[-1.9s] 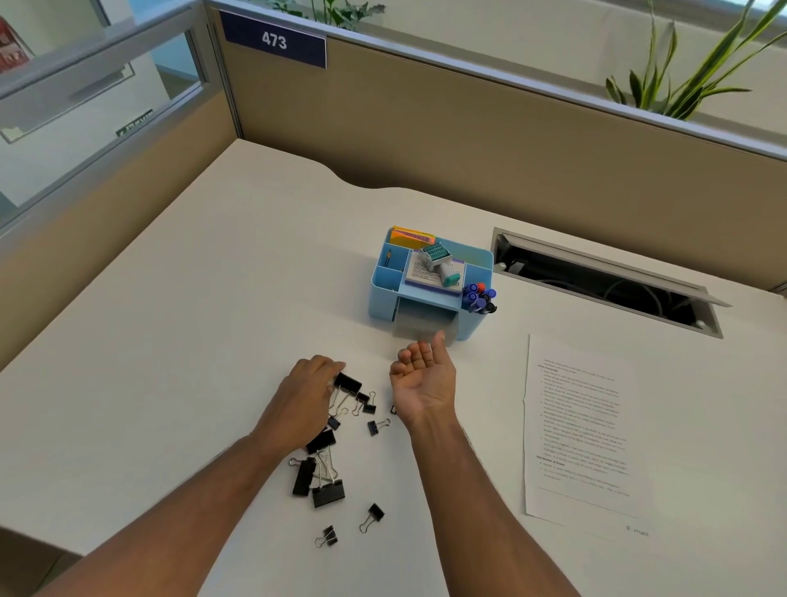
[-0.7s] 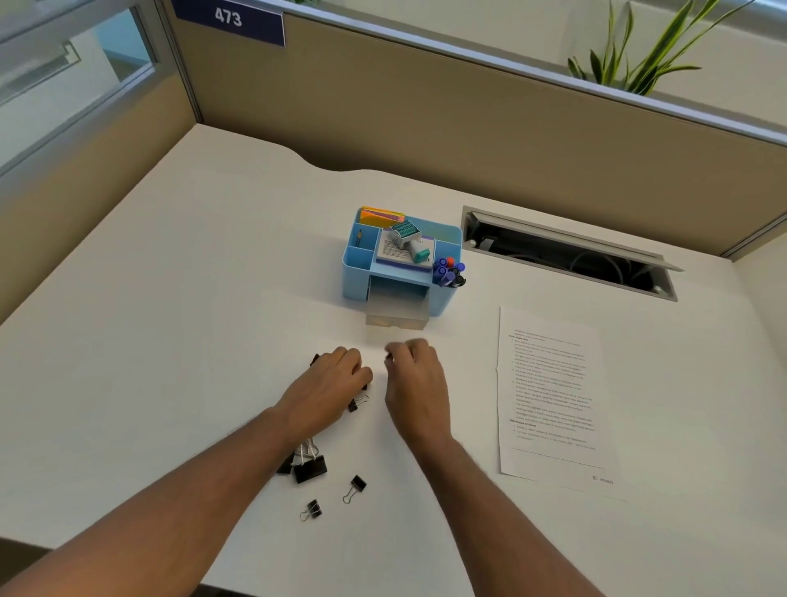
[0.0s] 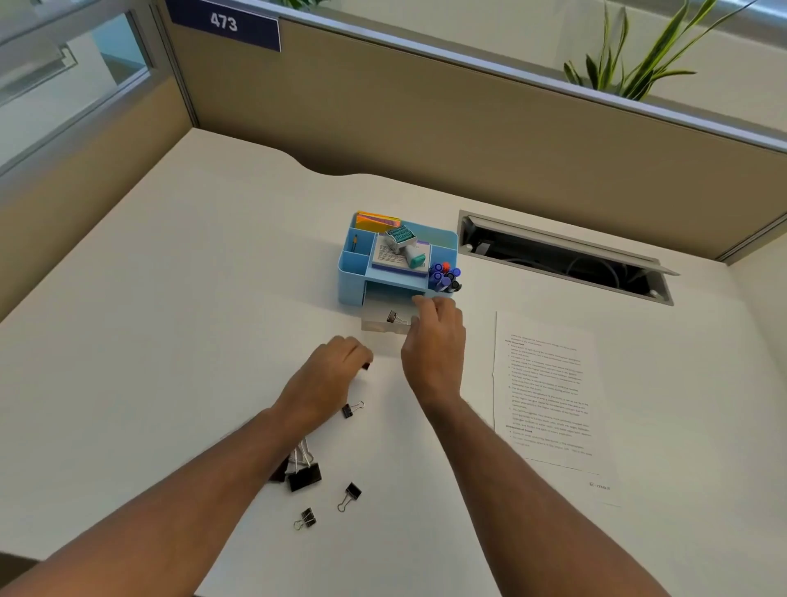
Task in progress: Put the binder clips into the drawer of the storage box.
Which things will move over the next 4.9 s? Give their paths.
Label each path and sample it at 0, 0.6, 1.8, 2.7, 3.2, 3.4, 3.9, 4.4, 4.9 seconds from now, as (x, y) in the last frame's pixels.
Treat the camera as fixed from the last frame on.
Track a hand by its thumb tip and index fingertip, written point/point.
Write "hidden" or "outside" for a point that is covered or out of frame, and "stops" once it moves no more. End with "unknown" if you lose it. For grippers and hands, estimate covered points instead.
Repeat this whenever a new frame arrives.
small black binder clip: (348, 410) (348, 410) (385, 348) hidden hidden hidden hidden hidden hidden
small black binder clip: (366, 366) (381, 294) hidden hidden hidden hidden hidden hidden hidden
small black binder clip: (353, 492) (353, 492) (353, 492) (353, 492) (354, 472) (372, 440) (390, 388) (416, 315) hidden
small black binder clip: hidden hidden (306, 409) hidden hidden hidden hidden (351, 340) hidden
left hand: (334, 376)/(364, 365) (385, 303)/(385, 286) (301, 417)/(320, 403) (308, 404)/(313, 403) (308, 404)/(318, 397) (300, 407)/(318, 396) (299, 409)/(319, 383) (350, 346)/(361, 322) (385, 309)/(384, 281)
right hand: (411, 325)/(415, 300) (414, 342)/(425, 315) (383, 356)/(385, 345) (344, 455)/(348, 441) (361, 463)/(357, 459) (376, 439)/(374, 431) (395, 390)/(394, 391) (419, 316)/(414, 310) (409, 323)/(409, 311)

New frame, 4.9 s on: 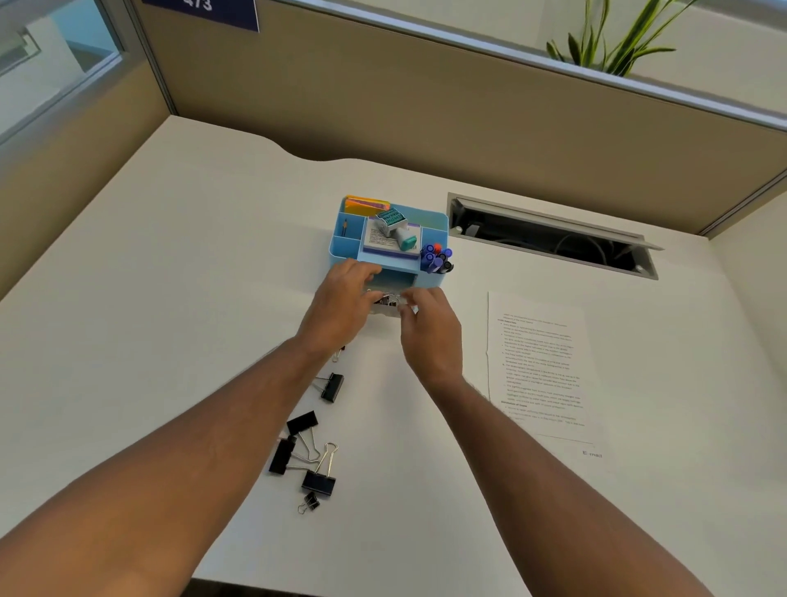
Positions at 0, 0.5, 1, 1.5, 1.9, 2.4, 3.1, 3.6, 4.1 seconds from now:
upper translucent drawer: (389, 298) (389, 298) (389, 298) (389, 298) (389, 298) (389, 298) (386, 278) stops
large black binder clip: (318, 484) (318, 484) (330, 444) (348, 431) stops
small black binder clip: (311, 501) (311, 501) (311, 501) (306, 499) (376, 353) (398, 293) hidden hidden hidden
small black binder clip: (341, 350) (340, 346) (318, 350) (324, 324) (364, 293) (364, 284) hidden hidden hidden
left hand: (379, 292)/(376, 265) (351, 344)/(344, 330) (312, 351)/(318, 345) (320, 325)/(329, 319) (359, 291)/(367, 283) (374, 291)/(370, 255) (360, 281)/(355, 255) (359, 271)/(352, 252) (358, 274)/(354, 255)
right hand: (403, 304)/(403, 293) (340, 442)/(343, 435) (342, 470)/(328, 454) (323, 502)/(314, 491) (371, 357)/(372, 346) (404, 296)/(408, 275) (376, 315)/(392, 279) (370, 317)/(388, 278) (374, 336)/(380, 317)

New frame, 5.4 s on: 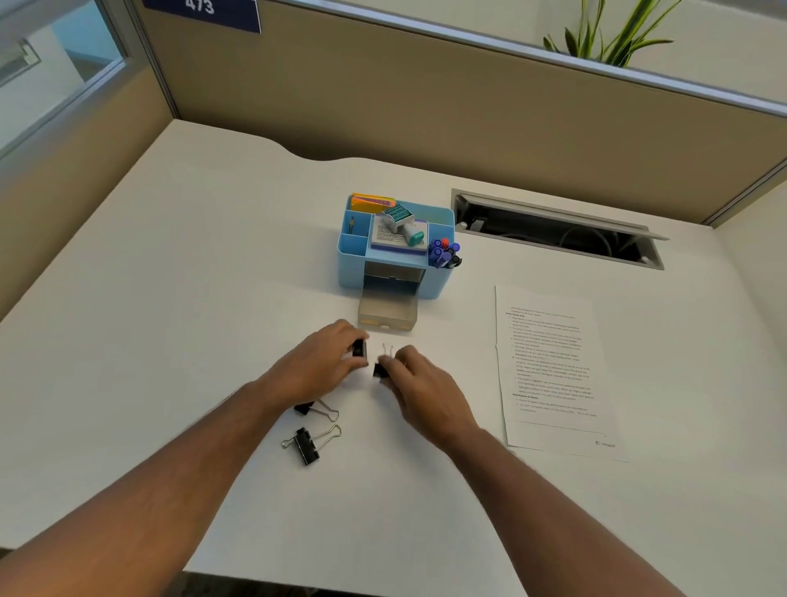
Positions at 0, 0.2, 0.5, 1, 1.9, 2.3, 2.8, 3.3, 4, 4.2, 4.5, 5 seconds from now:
lower translucent drawer: (389, 309) (389, 309) (389, 309) (389, 309) (389, 309) (389, 309) (389, 309) (389, 309) (391, 289) stops
large black binder clip: (359, 348) (375, 299) (396, 296) (384, 305) (377, 309) (377, 309) hidden hidden hidden hidden hidden hidden
large black binder clip: (304, 407) (304, 407) (304, 407) (304, 407) (308, 392) (323, 350) (371, 298) (374, 292) hidden hidden hidden hidden
large black binder clip: (306, 447) (306, 447) (306, 447) (306, 447) (307, 450) (347, 405) (398, 318) (392, 310) hidden hidden hidden hidden
large black binder clip: (382, 369) (398, 321) (400, 310) (400, 308) (399, 317) (399, 317) hidden hidden hidden hidden hidden hidden
left hand: (367, 357)/(368, 334) (384, 310)/(378, 281) (396, 307)/(403, 278) (377, 314)/(393, 290) (308, 408)/(327, 386) (329, 359)/(335, 338) (381, 304)/(373, 281) (383, 295)/(374, 280) (358, 285)/(358, 251) (355, 286)/(358, 251) stops
right hand: (385, 382)/(385, 361) (396, 333)/(401, 319) (402, 314)/(404, 305) (403, 307)/(405, 305) (308, 471)/(312, 433) (350, 412)/(344, 390) (400, 332)/(390, 307) (402, 322)/(389, 295) (382, 317)/(386, 293) (383, 306)/(394, 283) (393, 287)/(389, 283) (392, 292)/(384, 290)

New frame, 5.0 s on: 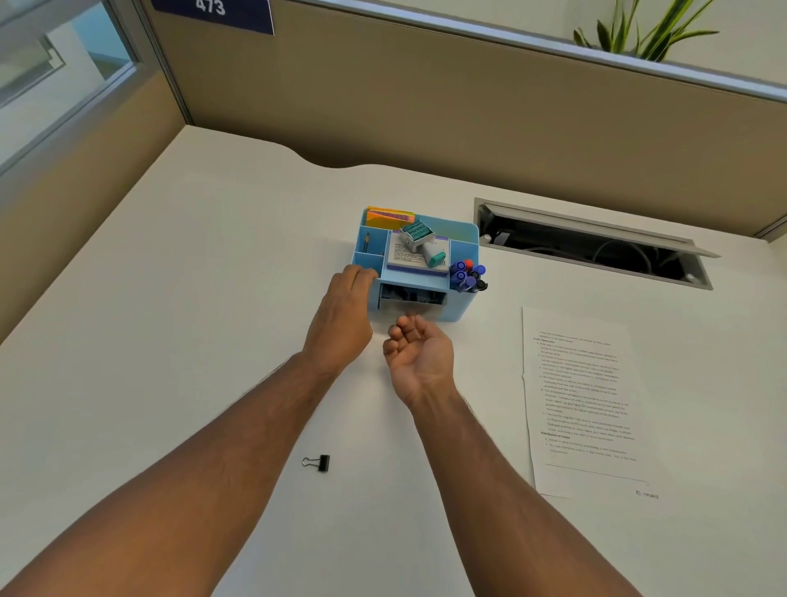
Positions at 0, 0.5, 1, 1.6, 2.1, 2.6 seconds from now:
small black binder clip: (322, 463) (322, 463) (341, 423) (407, 309) hidden hidden
left hand: (365, 310)/(373, 269) (357, 315)/(375, 271) (357, 314)/(375, 270) (392, 318)/(376, 272) (385, 295)/(372, 272) (381, 299)/(370, 273)
right hand: (409, 319)/(401, 317) (333, 416)/(339, 413) (344, 421)/(347, 411) (405, 316)/(413, 310) (399, 329)/(415, 293) (406, 346)/(419, 306)

